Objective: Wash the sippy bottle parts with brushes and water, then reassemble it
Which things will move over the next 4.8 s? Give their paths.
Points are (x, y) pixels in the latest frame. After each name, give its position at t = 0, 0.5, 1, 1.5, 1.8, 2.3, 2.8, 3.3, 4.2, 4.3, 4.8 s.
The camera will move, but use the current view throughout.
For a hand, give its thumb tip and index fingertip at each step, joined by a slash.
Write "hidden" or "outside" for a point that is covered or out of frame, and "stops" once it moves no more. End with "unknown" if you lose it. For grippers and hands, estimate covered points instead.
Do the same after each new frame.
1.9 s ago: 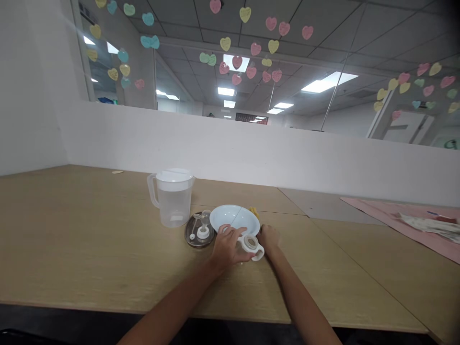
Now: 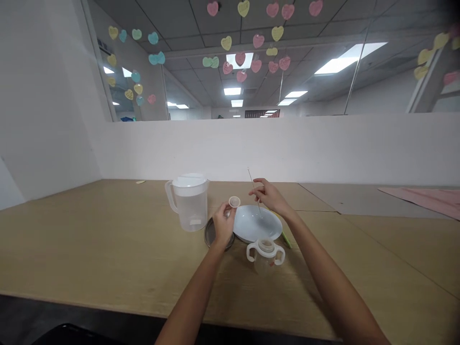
thin wire straw brush: (254, 192) (246, 186) (244, 192) (246, 191) (238, 206) (238, 207) (239, 211) hidden hidden hidden hidden
weighted straw with round connector: (234, 203) (245, 218) (244, 219) (243, 217) (242, 219) (242, 218) (242, 219) (238, 224) (238, 216) stops
left hand: (235, 208)/(235, 206) (245, 221)/(248, 219) (243, 221)/(246, 220) (243, 219)/(247, 218) (244, 220)/(247, 223) (244, 219)/(247, 217) (244, 219)/(248, 221) (243, 220)/(247, 223) (242, 216)/(244, 218) (242, 216)/(244, 217) (243, 219)/(246, 221)
right hand: (256, 193)/(252, 185) (248, 192)/(248, 191) (247, 197)/(246, 198) (253, 198)/(251, 200) (248, 212)/(246, 213) (241, 197)/(246, 211) (238, 200)/(244, 207) (234, 208)/(239, 215) (241, 209)/(244, 213) (241, 208)/(244, 212) (239, 199)/(241, 202)

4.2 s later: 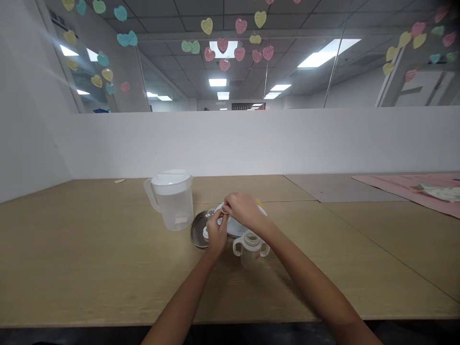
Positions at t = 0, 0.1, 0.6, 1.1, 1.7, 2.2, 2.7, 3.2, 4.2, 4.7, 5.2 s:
thin wire straw brush: hidden hidden hidden (226, 206) (226, 202) (225, 198) (226, 194) (246, 177) (232, 221) stops
weighted straw with round connector: (224, 213) (223, 213) (225, 215) (229, 216) (229, 213) (228, 210) (226, 210) (223, 205) (230, 202) (245, 201) (243, 216)
left hand: (228, 213)/(230, 215) (227, 213)/(230, 214) (229, 216)/(232, 218) (232, 218)/(235, 221) (231, 216)/(234, 215) (228, 215)/(232, 214) (227, 214)/(230, 212) (226, 213)/(228, 210) (230, 214)/(231, 211) (224, 213)/(229, 217) (212, 212)/(217, 213)
right hand: (226, 206)/(229, 210) (226, 206)/(229, 209) (223, 197)/(225, 199) (224, 195)/(226, 200) (229, 206)/(230, 210) (227, 204)/(227, 200) (226, 195)/(227, 193) (249, 176)/(250, 180) (232, 206)/(230, 206) (249, 203)/(248, 203) (248, 218)/(244, 220)

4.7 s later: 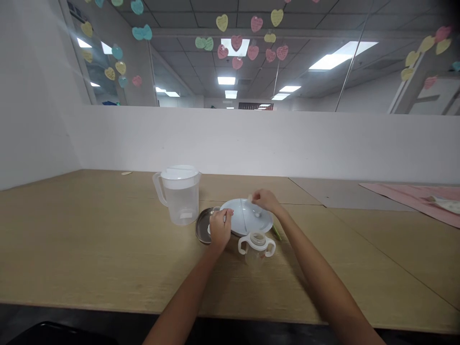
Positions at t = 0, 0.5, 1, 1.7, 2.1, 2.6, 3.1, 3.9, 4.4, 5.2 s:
weighted straw with round connector: (251, 200) (248, 215) (248, 207) (249, 203) (246, 206) (248, 215) (257, 238) stops
white collar with nipple: (210, 229) hidden hidden (215, 221) (214, 212) (217, 209) (221, 209) (232, 207) (229, 204) (231, 208)
left hand: (230, 210)/(235, 214) (218, 209)/(223, 210) (212, 217)/(215, 209) (207, 219)/(205, 207) (209, 214)/(203, 205) (210, 210)/(204, 203) (219, 204)/(219, 200) (230, 206)/(232, 201) (226, 206)/(225, 199) (232, 213)/(232, 203)
right hand: (255, 202)/(253, 202) (252, 217)/(248, 218) (256, 209)/(249, 209) (259, 211)/(250, 207) (255, 217)/(248, 212) (253, 224)/(239, 212) (245, 226)/(241, 216) (235, 206)/(235, 203) (231, 196)/(236, 205) (232, 200)/(238, 207)

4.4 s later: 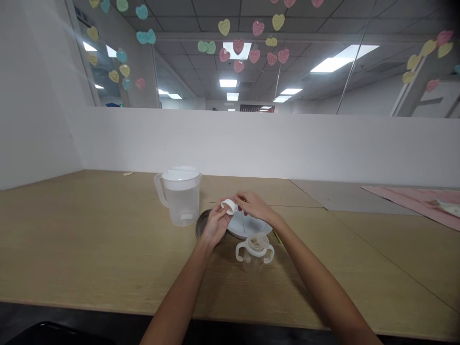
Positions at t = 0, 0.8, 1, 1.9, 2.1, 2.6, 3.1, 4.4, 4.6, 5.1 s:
white collar with nipple: (229, 206) (232, 210) (232, 210) (234, 207) (232, 207) (233, 208) (255, 213) (257, 236) stops
left hand: (227, 207)/(226, 200) (232, 214)/(233, 204) (233, 215)/(233, 205) (224, 205)/(232, 202) (233, 211)/(233, 205) (236, 214)/(236, 206) (241, 222)/(243, 213) (262, 252)/(254, 230) stops
right hand: (232, 198)/(237, 207) (233, 202)/(239, 208) (233, 202)/(240, 208) (237, 201)/(237, 203) (235, 203)/(235, 203) (235, 202)/(237, 206) (256, 207)/(254, 209) (267, 225)/(256, 235) (266, 226)/(253, 233) (254, 232)/(246, 225)

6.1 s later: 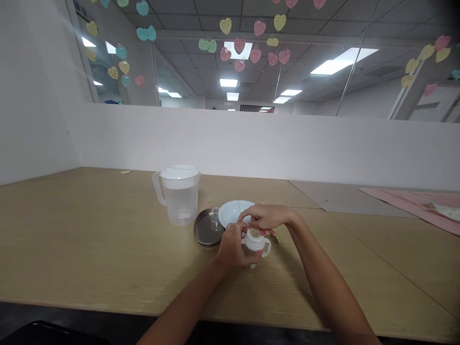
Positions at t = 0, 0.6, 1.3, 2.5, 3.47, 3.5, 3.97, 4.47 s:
weighted straw with round connector: (255, 240) (255, 240) (255, 240) (255, 240) (250, 260) stops
clear dome cap: (215, 218) (215, 218) (213, 217) (211, 205) (253, 222) (253, 223) (252, 230) (255, 231)
left hand: (260, 252)/(249, 230) (219, 217)/(217, 205) (214, 225)/(218, 215) (212, 209)/(203, 200) (258, 251)/(245, 217) (258, 250)/(245, 218) (259, 247)/(247, 239) (260, 248)/(249, 231)
right hand: (254, 231)/(240, 229) (251, 233)/(238, 219) (246, 235)/(238, 220) (236, 207)/(234, 202) (256, 236)/(247, 217) (256, 238)/(246, 218) (255, 245)/(239, 227) (250, 244)/(245, 226)

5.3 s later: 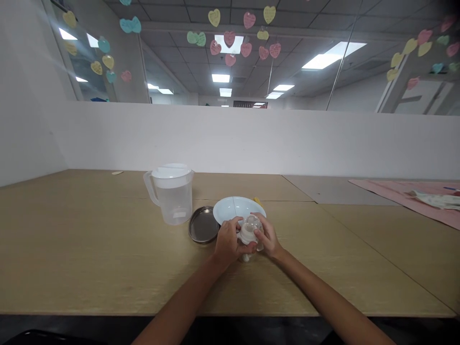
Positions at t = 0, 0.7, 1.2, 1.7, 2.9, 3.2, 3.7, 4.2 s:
weighted straw with round connector: (247, 257) (246, 258) (247, 257) (249, 257) (247, 258) (247, 257) (248, 256) (248, 232)
white collar with nipple: (249, 232) (249, 232) (253, 235) (250, 232) (249, 230) (251, 231) (249, 227) (256, 211)
clear dome cap: (252, 226) (251, 226) (255, 222) (279, 205) hidden hidden hidden hidden
right hand: (255, 231)/(248, 219) (256, 232)/(248, 222) (257, 226)/(253, 214) (276, 211)/(284, 198) (244, 238)/(246, 228) (252, 239)/(244, 227) (262, 217)/(252, 213) (257, 214)/(252, 206)

